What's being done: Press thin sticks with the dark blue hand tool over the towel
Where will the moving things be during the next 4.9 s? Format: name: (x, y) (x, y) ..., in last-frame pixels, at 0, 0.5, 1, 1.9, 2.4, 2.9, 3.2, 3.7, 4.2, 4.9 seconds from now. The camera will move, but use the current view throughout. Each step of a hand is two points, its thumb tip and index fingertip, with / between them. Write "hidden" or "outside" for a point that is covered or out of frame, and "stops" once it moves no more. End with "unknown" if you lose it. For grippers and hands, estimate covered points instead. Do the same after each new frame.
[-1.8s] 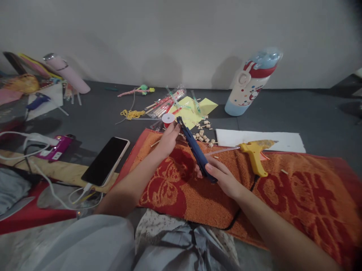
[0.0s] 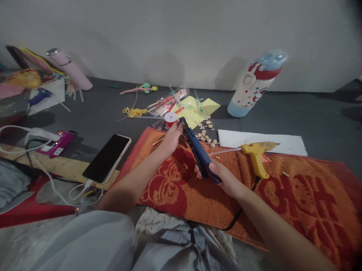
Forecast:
dark blue hand cutter: (199, 150) (199, 149) (202, 147) (226, 135) (224, 136) (211, 140) (207, 145) (201, 149) (200, 148) (199, 146)
left hand: (187, 121)/(185, 129) (187, 120)/(185, 128) (184, 118)/(184, 129) (183, 132)/(186, 132) (189, 139)/(192, 141) (185, 126)/(185, 125) (182, 121)/(183, 120) (183, 123)/(183, 124) (184, 124)/(185, 125) (185, 123)/(183, 123)
right hand: (209, 164)/(196, 170) (212, 163)/(195, 170) (215, 161)/(198, 166) (238, 147)/(216, 149) (235, 148)/(214, 149) (223, 155)/(208, 159) (216, 160)/(203, 166) (212, 165)/(199, 171) (211, 165)/(201, 170) (208, 164)/(200, 167)

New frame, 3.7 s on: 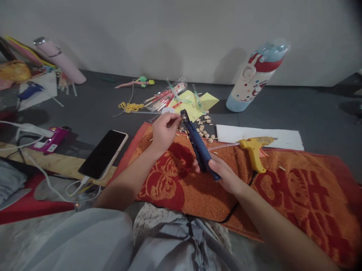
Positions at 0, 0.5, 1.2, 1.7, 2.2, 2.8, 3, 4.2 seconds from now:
dark blue hand cutter: (199, 145) (197, 143) (196, 141) (201, 134) (198, 135) (197, 136) (198, 135) (195, 144)
left hand: (180, 118)/(180, 119) (181, 119)/(182, 121) (183, 118)/(180, 118) (211, 143)/(204, 139) (215, 150)/(202, 141) (212, 147)/(199, 141) (214, 146)/(202, 140) (185, 116)/(184, 122)
right hand: (210, 160)/(196, 166) (208, 161)/(198, 166) (206, 159)/(198, 163) (207, 155)/(198, 151) (203, 155)/(194, 147) (202, 154)/(194, 149) (204, 153)/(196, 149) (203, 160)/(193, 163)

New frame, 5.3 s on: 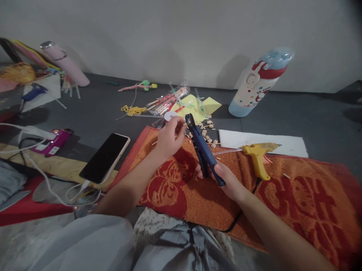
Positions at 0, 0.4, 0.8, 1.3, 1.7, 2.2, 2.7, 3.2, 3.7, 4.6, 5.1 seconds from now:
left hand: (186, 126)/(186, 125) (184, 127)/(185, 127) (186, 126)/(184, 125) (189, 122)/(187, 129) (190, 123)/(186, 127) (191, 124)/(187, 127) (190, 122)/(188, 128) (184, 119)/(195, 124) (186, 123)/(192, 129) (189, 124)/(186, 128) (191, 125)/(190, 128)
right hand: (214, 164)/(199, 170) (212, 166)/(198, 171) (213, 167)/(198, 172) (212, 168)/(198, 172) (211, 168)/(197, 173) (213, 167)/(196, 174) (215, 167)/(196, 172) (221, 166)/(196, 169) (231, 165)/(195, 172) (225, 165)/(195, 168) (221, 167)/(194, 167)

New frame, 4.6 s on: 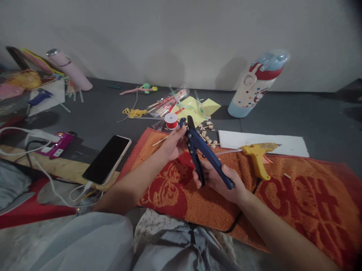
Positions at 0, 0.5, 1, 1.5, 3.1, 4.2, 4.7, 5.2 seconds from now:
left hand: (188, 125)/(186, 130) (190, 126)/(190, 129) (185, 125)/(191, 127) (185, 127)/(193, 127) (190, 126)/(189, 127) (184, 130)/(185, 133) (186, 127)/(182, 135) (184, 124)/(182, 131)
right hand: (223, 165)/(194, 168) (220, 167)/(193, 167) (217, 169)/(191, 167) (221, 165)/(195, 167) (211, 172)/(194, 175) (210, 171)/(196, 173) (210, 170)/(195, 172) (216, 167)/(196, 169)

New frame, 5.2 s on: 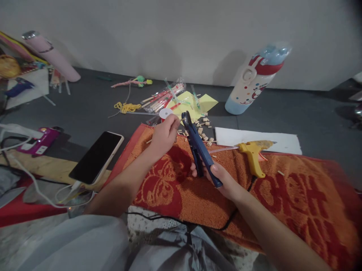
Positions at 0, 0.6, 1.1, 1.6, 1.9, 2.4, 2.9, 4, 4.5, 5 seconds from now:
dark blue hand cutter: (198, 148) (196, 147) (195, 146) (196, 146) (196, 147) (195, 147) (194, 146) (197, 140) (197, 139) (199, 143)
left hand: (180, 121)/(178, 128) (180, 123)/(180, 128) (182, 123)/(180, 129) (181, 124)/(181, 128) (182, 123)/(178, 131) (180, 122)/(176, 132) (180, 122)/(176, 132) (211, 153)/(200, 148) (210, 152)/(198, 147) (192, 128)/(193, 136)
right hand: (212, 166)/(192, 168) (207, 167)/(193, 169) (205, 166)/(197, 168) (205, 165)/(199, 168) (204, 165)/(198, 169) (204, 165)/(197, 168) (202, 165)/(197, 167) (204, 158)/(197, 160) stops

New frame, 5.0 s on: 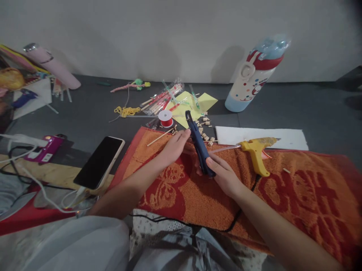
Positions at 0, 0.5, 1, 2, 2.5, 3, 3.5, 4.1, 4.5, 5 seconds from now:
dark blue hand cutter: (199, 144) (194, 148) (195, 149) (214, 137) (210, 139) (210, 139) (209, 139) (209, 139) (207, 141) (195, 149)
left hand: (192, 129)/(193, 137) (180, 119)/(185, 126) (180, 120)/(180, 127) (174, 127)/(176, 127) (177, 128)/(175, 128) (177, 128)/(177, 129) (181, 132)/(181, 133) (184, 146)/(185, 146) (186, 141)/(186, 142) (174, 122)/(176, 125)
right hand: (205, 159)/(199, 163) (204, 166)/(195, 167) (207, 166)/(197, 171) (225, 150)/(207, 153) (222, 152)/(208, 158) (222, 152)/(208, 159) (220, 152)/(204, 157) (221, 151)/(204, 156) (221, 154)/(204, 157) (207, 169)/(195, 170)

